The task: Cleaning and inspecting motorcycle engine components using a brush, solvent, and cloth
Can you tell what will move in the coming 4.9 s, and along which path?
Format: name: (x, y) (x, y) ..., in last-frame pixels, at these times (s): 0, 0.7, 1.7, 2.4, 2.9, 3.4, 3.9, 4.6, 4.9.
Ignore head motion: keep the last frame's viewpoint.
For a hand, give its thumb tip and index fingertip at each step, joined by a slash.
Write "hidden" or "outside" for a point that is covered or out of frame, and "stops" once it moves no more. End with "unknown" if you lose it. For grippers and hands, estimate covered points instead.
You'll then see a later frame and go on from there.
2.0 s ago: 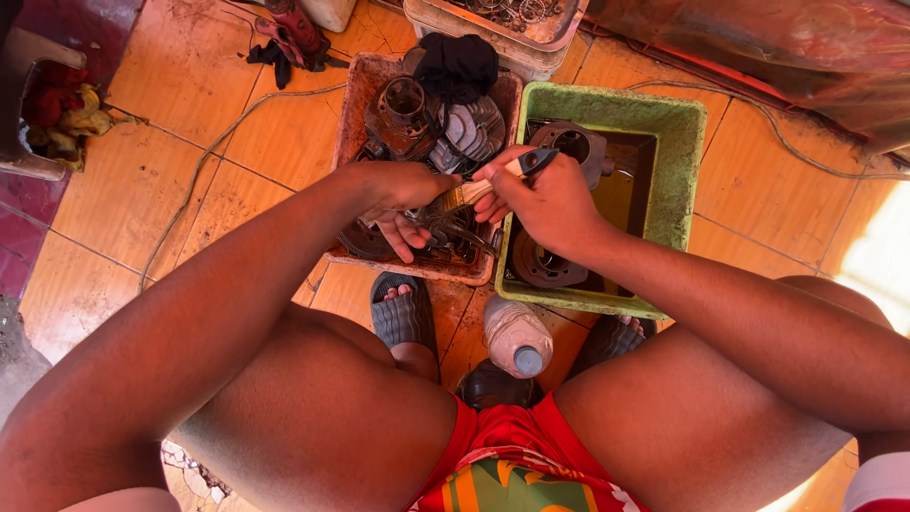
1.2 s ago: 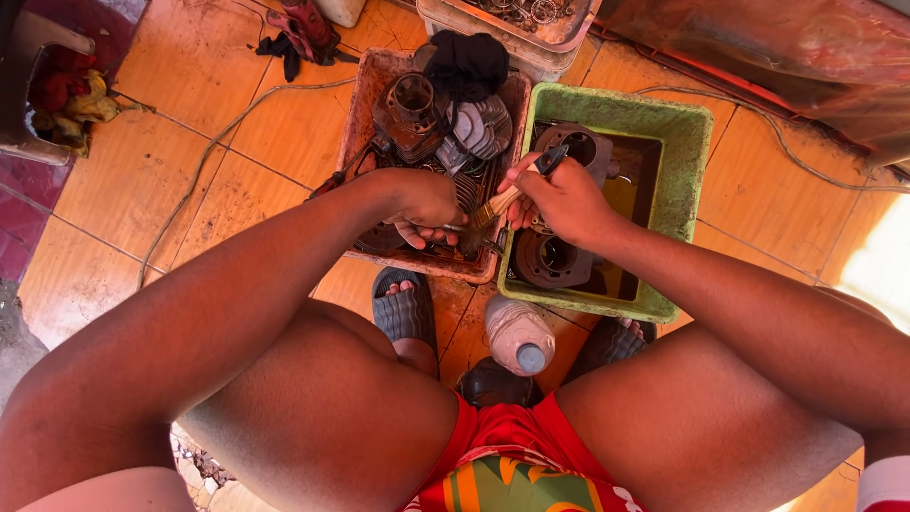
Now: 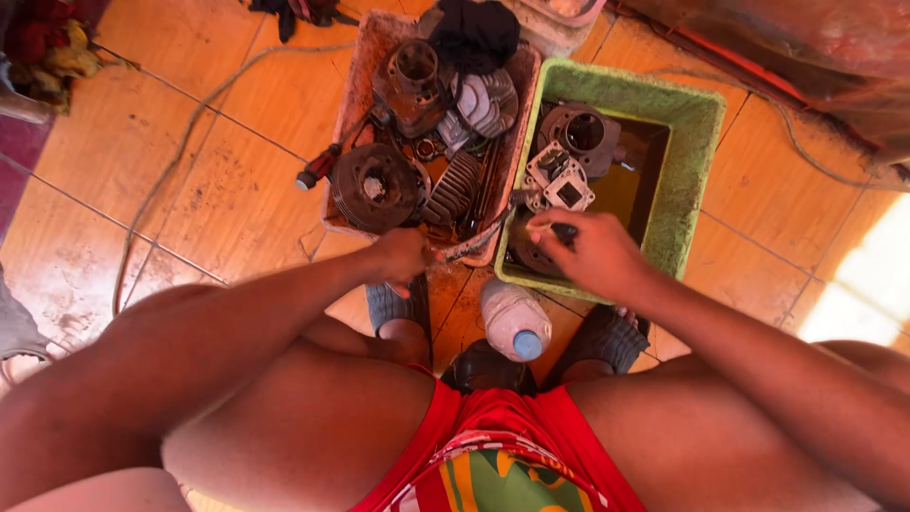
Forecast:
wooden paintbrush with black-tipped handle: (545, 232) (555, 212) (537, 202) (528, 229) (526, 223) (532, 197) (523, 215) (531, 196) (532, 183)
long curved metal lever: (476, 242) (505, 230) (505, 236) (503, 234) (502, 238) (506, 233) (503, 233) (505, 235) (508, 227)
left hand: (433, 267)/(427, 273) (484, 250)/(490, 269) (474, 253)/(491, 271) (472, 256)/(487, 274) (471, 253)/(494, 278) (462, 252)/(490, 280) (468, 249)/(494, 279) (468, 248)/(491, 278) (490, 255)/(496, 281)
right hand: (539, 248)/(529, 232) (553, 222)/(542, 207) (537, 205)/(530, 202) (531, 237)/(521, 231) (530, 233)/(526, 231) (533, 200)/(533, 198) (525, 227)/(527, 222) (531, 200)/(529, 200) (535, 191)/(545, 190)

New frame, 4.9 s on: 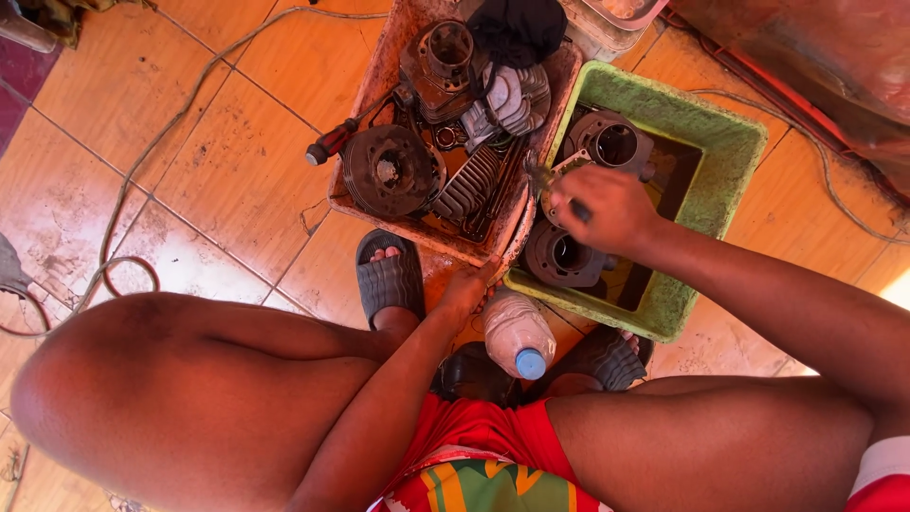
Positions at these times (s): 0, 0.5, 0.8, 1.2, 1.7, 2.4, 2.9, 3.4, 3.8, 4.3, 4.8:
wooden paintbrush with black-tipped handle: (556, 191) (573, 166) (563, 157) (538, 212) (515, 279) (540, 229) (565, 182) (556, 217) (535, 265) (532, 253) (524, 275)
left hand: (497, 256)/(499, 284) (499, 259)/(497, 285) (503, 261)/(499, 288) (493, 262)/(499, 286) (488, 254)/(491, 275) (505, 272)/(497, 288) (489, 269)/(476, 276) (497, 269)/(483, 276) (501, 282)/(490, 284) (508, 275)/(501, 290) (479, 245)/(493, 275)
right hand: (558, 199)/(568, 200) (573, 158)/(563, 161) (563, 158)/(558, 158) (533, 219)/(543, 211) (511, 284)/(509, 279) (537, 230)/(535, 233) (564, 196)/(558, 184) (553, 221)/(551, 212) (534, 276)/(536, 270) (532, 263)/(537, 259) (522, 271)/(518, 278)

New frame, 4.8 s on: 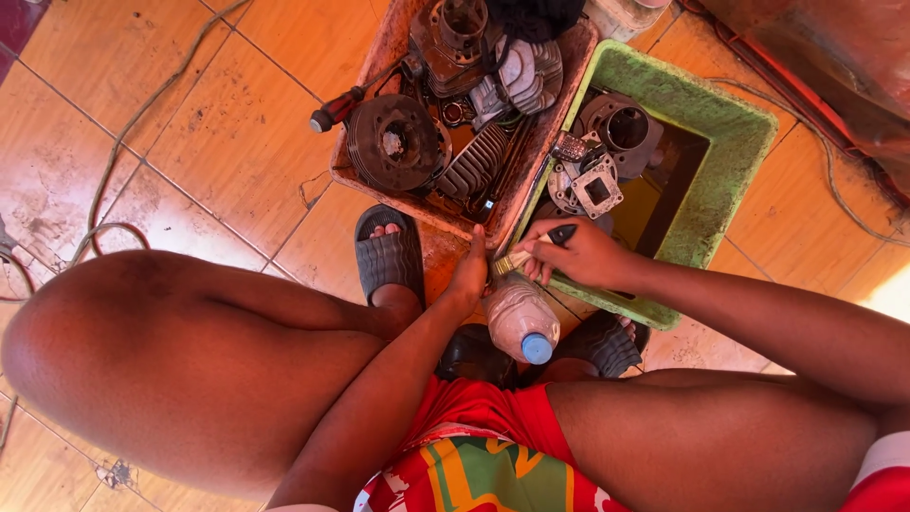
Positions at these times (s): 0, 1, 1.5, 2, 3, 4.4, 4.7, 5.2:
wooden paintbrush with black-tipped handle: (529, 250) (569, 186) (550, 204) (575, 172) (542, 232) (528, 228) (543, 199) (560, 169)
left hand: (482, 222)/(494, 253) (503, 236)/(502, 266) (494, 235)/(502, 263) (498, 234)/(503, 270) (496, 233)/(505, 266) (487, 227)/(503, 259) (498, 234)/(504, 264) (500, 239)/(508, 267)
right hand: (528, 246)/(523, 254) (565, 189)/(567, 187) (552, 218)/(559, 214) (570, 178)/(576, 178) (532, 238)/(536, 228) (538, 227)/(528, 228) (540, 207)/(544, 207) (551, 178)/(567, 172)

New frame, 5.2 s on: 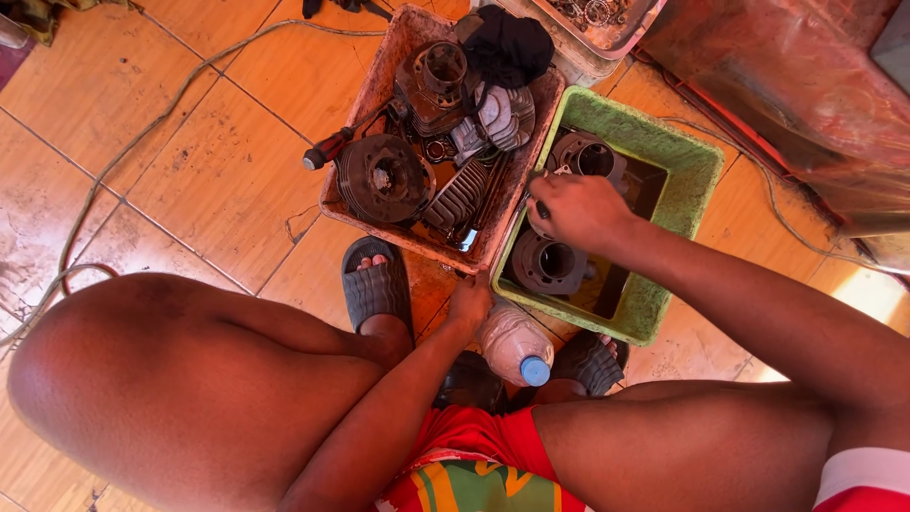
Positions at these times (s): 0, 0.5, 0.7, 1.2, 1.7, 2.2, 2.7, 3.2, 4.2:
wooden paintbrush with black-tipped handle: (539, 199) (535, 200) (522, 226) (547, 198) (588, 152) (563, 188) (556, 209) (507, 268) (515, 277)
long curved metal lever: (509, 235) (507, 237) (508, 237) (509, 232) (493, 230) (460, 252) (469, 254) (498, 223) (494, 226)
left hand: (484, 267)/(493, 293) (484, 267)/(494, 293) (499, 268)/(497, 294) (496, 270)/(493, 292) (476, 271)/(471, 296) (445, 298)/(435, 319) (461, 304)/(463, 333) (484, 278)/(490, 290) (450, 249)/(486, 274)
right hand: (532, 207)/(546, 202) (530, 211)/(541, 208) (520, 237)/(522, 239) (547, 199)/(542, 202) (589, 141)/(575, 144) (567, 180)/(554, 185) (559, 213)/(549, 208) (504, 271)/(501, 267) (514, 285)/(508, 284)

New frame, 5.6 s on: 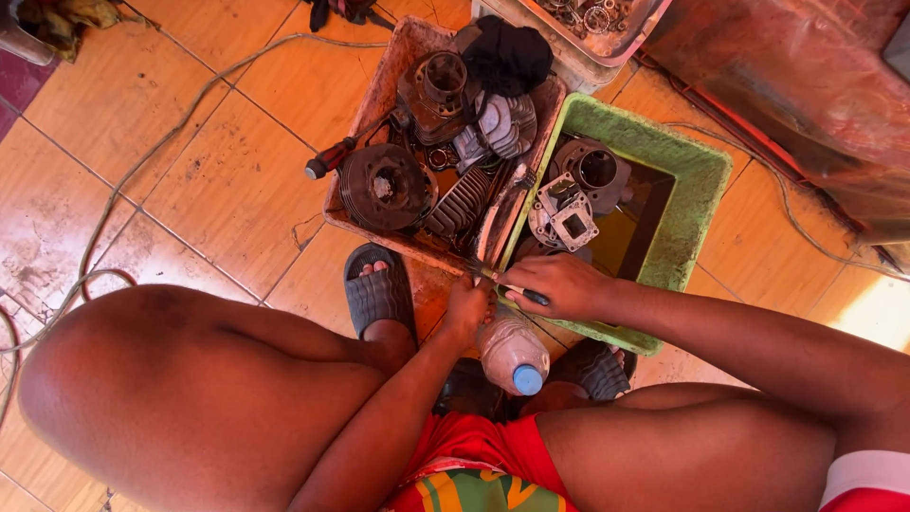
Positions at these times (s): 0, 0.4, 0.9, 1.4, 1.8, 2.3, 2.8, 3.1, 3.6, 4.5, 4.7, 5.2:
wooden paintbrush with black-tipped handle: (506, 283) (556, 192) (566, 194) (569, 189) (517, 287) (564, 188) (563, 189) (560, 195) (518, 263) (513, 288) (513, 271) (545, 205)
long curved metal lever: (493, 225) (496, 223) (507, 236) (508, 242) (499, 240) (499, 227) (508, 241) (510, 242) (502, 237) (498, 245) stops
left hand: (493, 277)/(489, 284) (490, 252)/(490, 270) (496, 270)/(483, 272) (498, 270)/(487, 294) (467, 249)/(495, 283) (477, 248)/(500, 286) (493, 266)/(483, 299) (490, 268)/(489, 299) (475, 264)/(485, 296) (474, 271)/(477, 301) (470, 273)/(487, 303) (475, 273)/(485, 307)
right hand: (508, 295)/(507, 289) (553, 200)/(550, 190) (562, 198)/(560, 189) (568, 182)/(563, 193) (509, 286)/(508, 285) (566, 184)/(553, 176) (564, 188)/(556, 185) (560, 191)/(551, 196) (514, 266)/(514, 264) (514, 287)/(511, 288) (518, 275)/(510, 275) (542, 208)/(536, 197)

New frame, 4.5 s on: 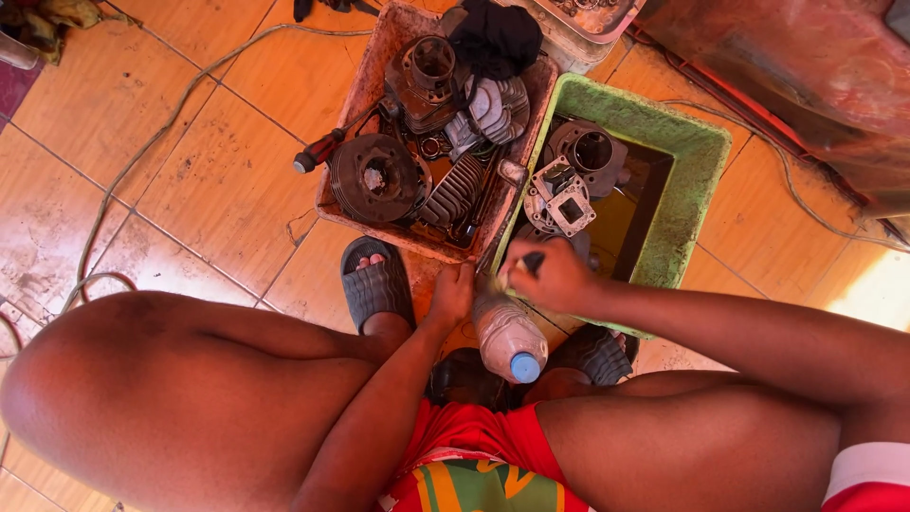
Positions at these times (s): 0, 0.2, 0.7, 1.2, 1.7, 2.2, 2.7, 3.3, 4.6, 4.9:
wooden paintbrush with black-tipped handle: (509, 274) (508, 257) (539, 188) (497, 293) (538, 196) (548, 186) (549, 324) (589, 288) (553, 298) (551, 342)
long curved metal lever: (495, 232) (492, 229) (494, 231) (495, 230) (504, 229) (498, 199) (477, 190) (507, 195) (503, 208) (469, 216)
left hand: (471, 259)/(476, 289) (467, 261)/(485, 291) (472, 261)/(483, 295) (470, 256)/(477, 284) (498, 264)/(484, 291) (491, 224)/(502, 249) (478, 215)/(523, 214) (494, 225)/(551, 221) (483, 229)/(539, 236) (491, 226)/(529, 236)
right hand: (510, 274)/(507, 275) (513, 261)/(505, 261) (535, 192)/(529, 181) (491, 298)/(494, 294) (532, 203)/(535, 199) (544, 191)/(541, 182) (551, 348)/(533, 311) (587, 284)/(563, 270) (549, 317)/(536, 296) (543, 350)/(544, 355)

